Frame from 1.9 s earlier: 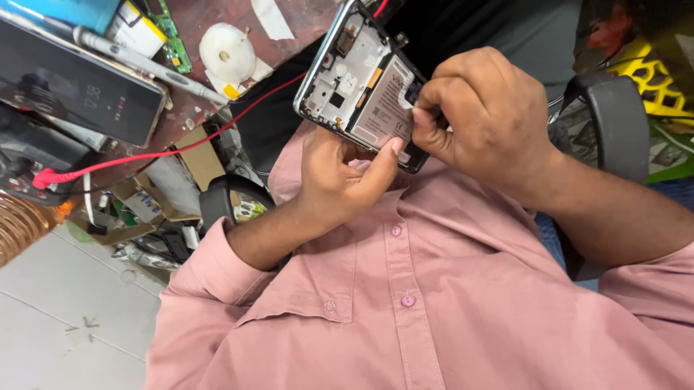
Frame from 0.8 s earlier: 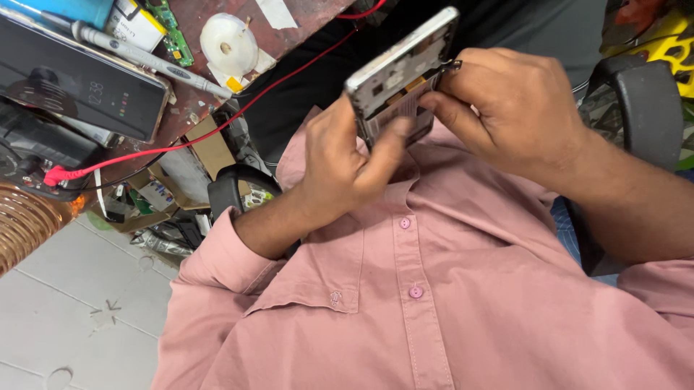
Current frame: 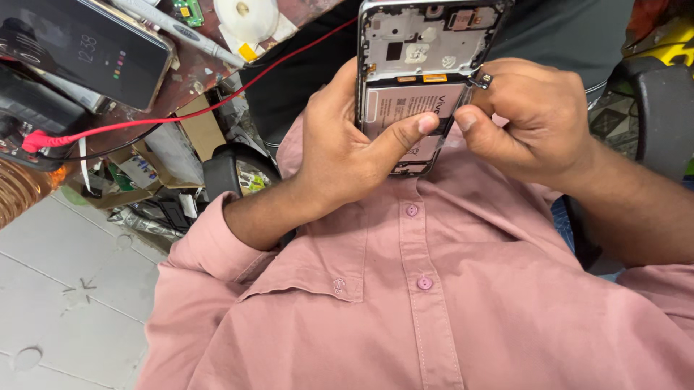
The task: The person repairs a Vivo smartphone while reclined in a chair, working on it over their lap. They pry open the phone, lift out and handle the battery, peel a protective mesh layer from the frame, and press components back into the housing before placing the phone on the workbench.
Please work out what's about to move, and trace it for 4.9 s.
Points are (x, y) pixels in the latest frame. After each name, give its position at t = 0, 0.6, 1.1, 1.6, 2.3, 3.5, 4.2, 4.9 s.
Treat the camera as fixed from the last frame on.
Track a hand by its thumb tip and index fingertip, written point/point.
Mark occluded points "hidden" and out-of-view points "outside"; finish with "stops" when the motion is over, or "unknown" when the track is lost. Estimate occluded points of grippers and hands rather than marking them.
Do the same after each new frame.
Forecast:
opened Vivo smartphone: (421, 85) (385, 70) (387, 75) (391, 76) (396, 73) (410, 72) (408, 49) (405, 66)
Vivo phone battery: (410, 113) (388, 93) (389, 103) (389, 106) (410, 103) (416, 98) (413, 79) (407, 92)
left hand: (428, 121)/(406, 70) (398, 95)/(368, 44) (417, 101)/(380, 55) (411, 107)/(382, 52) (403, 108)/(391, 71) (412, 106)/(394, 66) (409, 83)/(396, 38) (402, 93)/(398, 60)
right hand: (459, 112)/(477, 115) (414, 139)/(456, 118) (429, 134)/(448, 140) (441, 146)/(443, 150) (433, 109)/(447, 75) (447, 90)/(477, 88) (491, 78)/(489, 75) (443, 122)/(481, 91)

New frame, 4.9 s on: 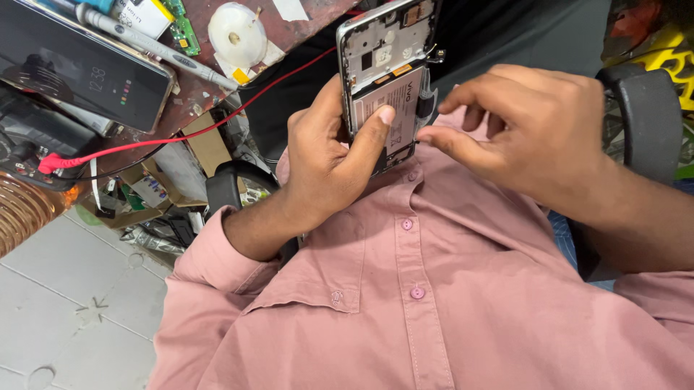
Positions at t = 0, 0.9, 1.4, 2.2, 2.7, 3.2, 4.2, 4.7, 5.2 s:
opened Vivo smartphone: (387, 87) (370, 87) (393, 91) (397, 137) (398, 150) (392, 165) (400, 172) (346, 187) (331, 211)
Vivo phone battery: (390, 110) (380, 110) (397, 115) (398, 167) (395, 174) (392, 188) (370, 197) (358, 202) (343, 226)
left hand: (385, 111)/(381, 81) (374, 104)/(371, 77) (392, 115)/(386, 88) (392, 153)/(439, 117) (395, 181)/(434, 140) (387, 207)/(422, 126) (415, 239)/(419, 148) (363, 193)/(391, 157) (350, 197)/(355, 181)
right hand: (425, 138)/(460, 108) (442, 125)/(432, 111) (426, 129)/(451, 107) (427, 161)/(456, 159) (428, 174)/(456, 175) (434, 188)/(437, 188) (418, 200)/(443, 166) (390, 197)/(413, 191) (390, 223)/(422, 222)

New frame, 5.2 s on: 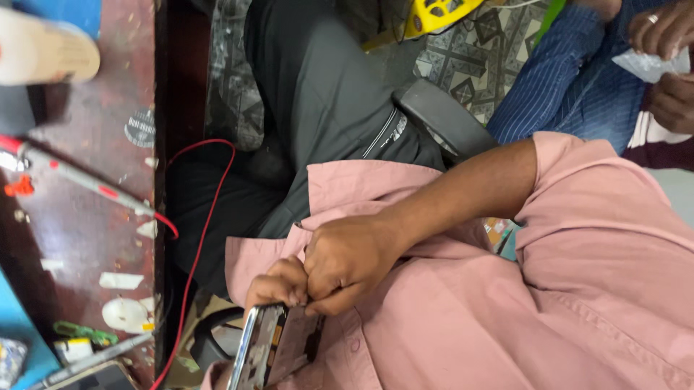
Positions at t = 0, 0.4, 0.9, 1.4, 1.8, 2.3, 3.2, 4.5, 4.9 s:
opened Vivo smartphone: (276, 344) (298, 343) (293, 353) (269, 320) (289, 305) (284, 297) (360, 367) (353, 319) (326, 361)
Vivo phone battery: (295, 344) (291, 340) (286, 335) (280, 329) (302, 305) (297, 301) hidden hidden hidden
left hand: (292, 314)/(291, 296) (300, 336)/(282, 329) (306, 351)/(289, 340) (289, 308)/(256, 293) (316, 354)/(281, 252) (315, 350)/(278, 254) outside/(333, 328) (385, 355)/(324, 286) (324, 356)/(334, 312)
right hand: (319, 315)/(346, 288) (326, 330)/(342, 306) (326, 336)/(345, 307) (298, 293)/(309, 261) (311, 265)/(318, 235) (312, 276)/(317, 245) (383, 321)/(377, 293) (352, 265)/(330, 264) (357, 347)/(377, 313)

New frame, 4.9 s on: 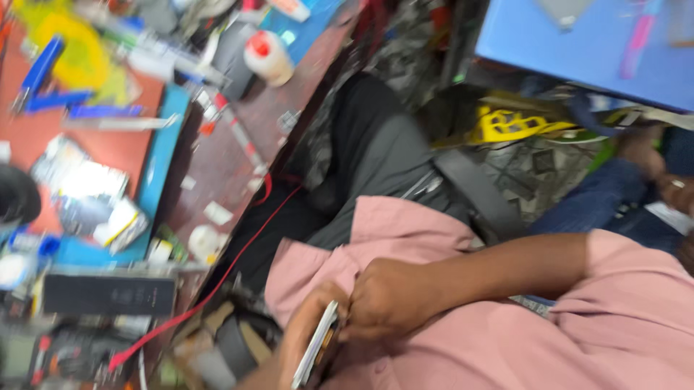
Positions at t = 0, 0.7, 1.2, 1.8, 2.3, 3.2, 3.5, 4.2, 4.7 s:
opened Vivo smartphone: (320, 347) hidden hidden outside outside (412, 332) (400, 321) (407, 329) (403, 316)
Vivo phone battery: hidden hidden hidden outside outside (410, 337) (397, 324) (393, 325) (403, 321)
left hand: (321, 338)/(339, 316) (398, 385)/(382, 382) outside outside outside/(350, 367) (419, 365)/(416, 355) (420, 349)/(414, 342) (417, 347)/(412, 344) (439, 354)/(414, 347)
right hand: (350, 343)/(375, 323) (410, 380)/(416, 362) outside outside/(461, 371) (431, 365)/(425, 332) (449, 348)/(385, 305) (437, 331)/(380, 297) (436, 368)/(377, 288) (430, 354)/(382, 296)

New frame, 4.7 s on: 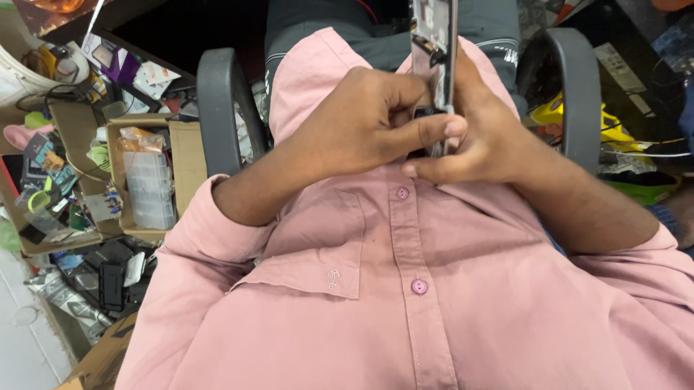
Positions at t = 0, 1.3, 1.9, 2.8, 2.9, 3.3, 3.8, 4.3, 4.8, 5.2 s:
opened Vivo smartphone: (436, 70) (402, 177) (411, 175) (417, 175) (416, 173) (415, 174) (458, 154) (501, 117) (437, 49) (445, 78)
Vivo phone battery: (429, 81) (400, 186) (410, 186) (418, 189) (417, 187) (416, 186) (462, 179) (476, 127) (435, 49) (448, 74)
left hand: (450, 128)/(412, 135) (420, 228)/(380, 234) (433, 220)/(414, 229) (448, 224)/(416, 231) (443, 218)/(419, 230) (450, 222)/(422, 229) (436, 225)/(398, 199) (489, 158)/(502, 78) (407, 75)/outside (421, 148)/(432, 7)
right hand: (414, 173)/(430, 30) (424, 275)/(388, 175) (436, 270)/(386, 175) (457, 267)/(390, 186) (458, 268)/(388, 182) (457, 260)/(383, 168) (519, 238)/(410, 173) (514, 127)/(455, 152) (484, 101)/(481, 99) (443, 138)/(470, 143)

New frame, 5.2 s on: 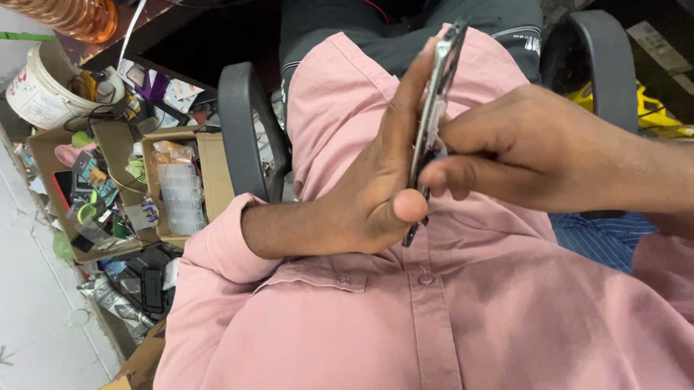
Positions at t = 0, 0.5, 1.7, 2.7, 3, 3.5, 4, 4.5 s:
opened Vivo smartphone: (432, 128) (418, 206) (422, 213) (423, 219) (421, 217) (429, 222) (418, 217) (410, 212)
Vivo phone battery: (434, 125) (426, 205) hidden hidden hidden hidden (469, 223) (445, 231)
left hand: (399, 215)/(419, 53) (407, 151)/(443, 115) (477, 168)/(446, 166) (462, 191)/(422, 170) (462, 188)/(424, 168) (468, 195)/(444, 177) (455, 193)/(452, 165) (434, 168)/(434, 161)
right hand: (433, 186)/(465, 184) (449, 251)/(478, 230) (423, 256)/(462, 263) (433, 247)/(473, 235) (439, 242)/(457, 235) (465, 254)/(462, 243) (493, 255)/(501, 246) (460, 262)/(507, 235)

